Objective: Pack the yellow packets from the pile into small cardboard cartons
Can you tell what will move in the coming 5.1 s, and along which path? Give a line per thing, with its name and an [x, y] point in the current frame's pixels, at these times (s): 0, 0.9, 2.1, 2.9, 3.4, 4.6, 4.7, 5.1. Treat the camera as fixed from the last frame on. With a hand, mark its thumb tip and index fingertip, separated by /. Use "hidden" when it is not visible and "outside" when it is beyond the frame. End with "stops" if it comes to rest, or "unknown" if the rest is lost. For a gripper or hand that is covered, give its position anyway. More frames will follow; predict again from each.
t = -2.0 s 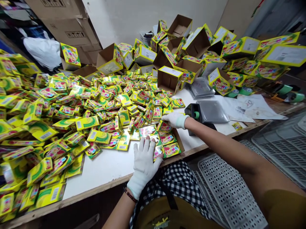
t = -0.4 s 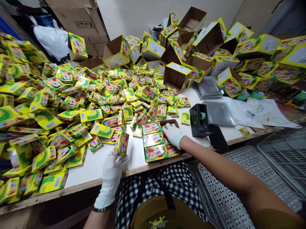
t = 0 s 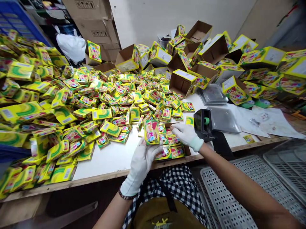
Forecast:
yellow packet: [152, 132] [175, 139] [176, 139] hidden hidden hidden hidden hidden
yellow packet: hidden [127, 124] [175, 123] [174, 137] [178, 138] hidden hidden hidden
yellow packet: hidden hidden [122, 135] [159, 128] [179, 125] hidden hidden hidden
yellow packet: hidden hidden hidden hidden hidden [173, 131] [182, 137] [178, 149]
left hand: [149, 141]/[154, 135] [129, 129]/[127, 127] [160, 130]/[157, 125] unknown
right hand: [171, 131]/[169, 131] [183, 152]/[176, 147] [178, 127]/[176, 124] [173, 136]/[170, 131] [181, 122]/[178, 120] [177, 128]/[173, 122] [185, 135]/[181, 129] [181, 149]/[180, 145]

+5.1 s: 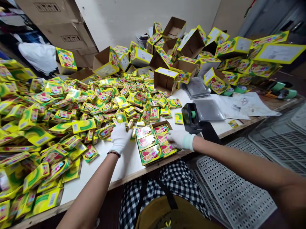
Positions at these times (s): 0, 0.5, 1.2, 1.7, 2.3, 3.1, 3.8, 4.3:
yellow packet: [130, 125] [148, 127] [163, 135] [165, 138] [165, 138] [165, 138] [165, 138] hidden
yellow packet: hidden hidden [125, 133] [151, 116] [160, 129] [160, 129] hidden hidden
yellow packet: hidden hidden hidden hidden hidden hidden [154, 133] [172, 133]
left hand: [132, 129]/[127, 126] [142, 130]/[143, 125] [125, 136]/[125, 136] [143, 127]/[150, 127] [145, 142]/[144, 135] unknown
right hand: [172, 147]/[170, 143] [156, 123]/[148, 114] [167, 135]/[164, 134] [155, 119]/[152, 114] [162, 125]/[158, 125] [165, 130]/[164, 131] [165, 134]/[158, 117] [168, 132]/[164, 130]

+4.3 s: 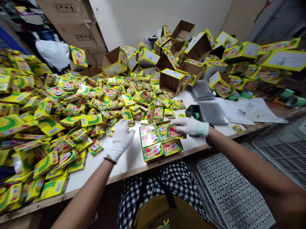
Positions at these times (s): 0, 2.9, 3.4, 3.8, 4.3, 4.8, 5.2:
yellow packet: hidden [160, 112] [163, 127] stops
left hand: [134, 130]/[133, 124] [155, 119]/[155, 117] [156, 129]/[155, 125] [163, 135]/[158, 126] [166, 138]/[158, 124] stops
right hand: [172, 131]/[168, 129] [162, 116]/[159, 110] [159, 125]/[159, 127] [159, 126]/[159, 125] [161, 120]/[160, 121] unknown

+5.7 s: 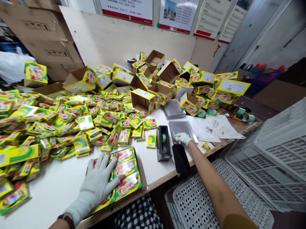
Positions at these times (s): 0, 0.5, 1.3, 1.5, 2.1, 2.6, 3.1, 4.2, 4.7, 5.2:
clear plastic lid: [183, 132] [183, 132] [183, 132] [181, 131] [179, 132] [97, 151] [112, 179] stops
left hand: [122, 176]/[118, 158] [121, 176]/[116, 158] [121, 176]/[116, 157] [122, 176]/[116, 157] [117, 170]/[114, 154] [77, 157]/[85, 144] [88, 166]/[92, 162] [138, 176]/[138, 157] [138, 175]/[138, 157] [138, 183]/[137, 157]
right hand: [173, 135]/[174, 138] [170, 136]/[171, 136] [171, 134]/[172, 136] [171, 134]/[172, 137] [171, 129]/[172, 129] [124, 145]/[129, 139] [130, 150]/[129, 152] [168, 152]/[167, 154] [167, 167]/[167, 170] [146, 169]/[149, 174]

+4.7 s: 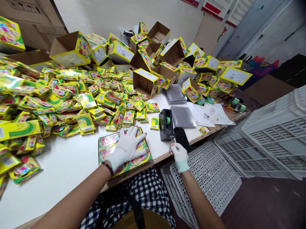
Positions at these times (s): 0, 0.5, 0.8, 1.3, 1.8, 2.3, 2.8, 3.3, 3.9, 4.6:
small cardboard carton of yellow packets: [125, 152] [125, 152] [125, 152] [125, 150] [127, 143] [128, 143] [127, 145] stops
clear plastic lid: [125, 150] [125, 150] [125, 150] [124, 149] [127, 142] [128, 142] [127, 144] stops
left hand: [148, 149]/[146, 134] [149, 155]/[145, 134] [146, 145]/[146, 135] [140, 162]/[148, 155] [122, 166]/[132, 159] [116, 161]/[111, 159] [113, 161]/[105, 159] unknown
right hand: [172, 144]/[171, 146] [157, 144]/[157, 148] [147, 143]/[151, 147] [154, 145]/[156, 147] [172, 133]/[172, 134] [171, 142]/[172, 144] [146, 137]/[146, 127] [126, 151]/[123, 134] [125, 171]/[126, 172] [124, 169]/[126, 172]

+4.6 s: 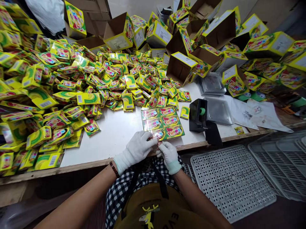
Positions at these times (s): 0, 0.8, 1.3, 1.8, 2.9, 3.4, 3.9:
small cardboard carton of yellow packets: [162, 124] [165, 122] [172, 119] stops
clear plastic lid: [162, 123] [165, 121] [172, 118] stops
left hand: [155, 146]/[157, 141] [150, 113]/[148, 112] [155, 122]/[152, 126] [157, 129]/[159, 130] [155, 127]/[158, 130] stops
right hand: [159, 142]/[158, 146] [179, 128]/[177, 132] [183, 117]/[186, 115] [163, 128]/[163, 118] [207, 130]/[205, 131] [201, 132]/[202, 134] [171, 138]/[172, 139]

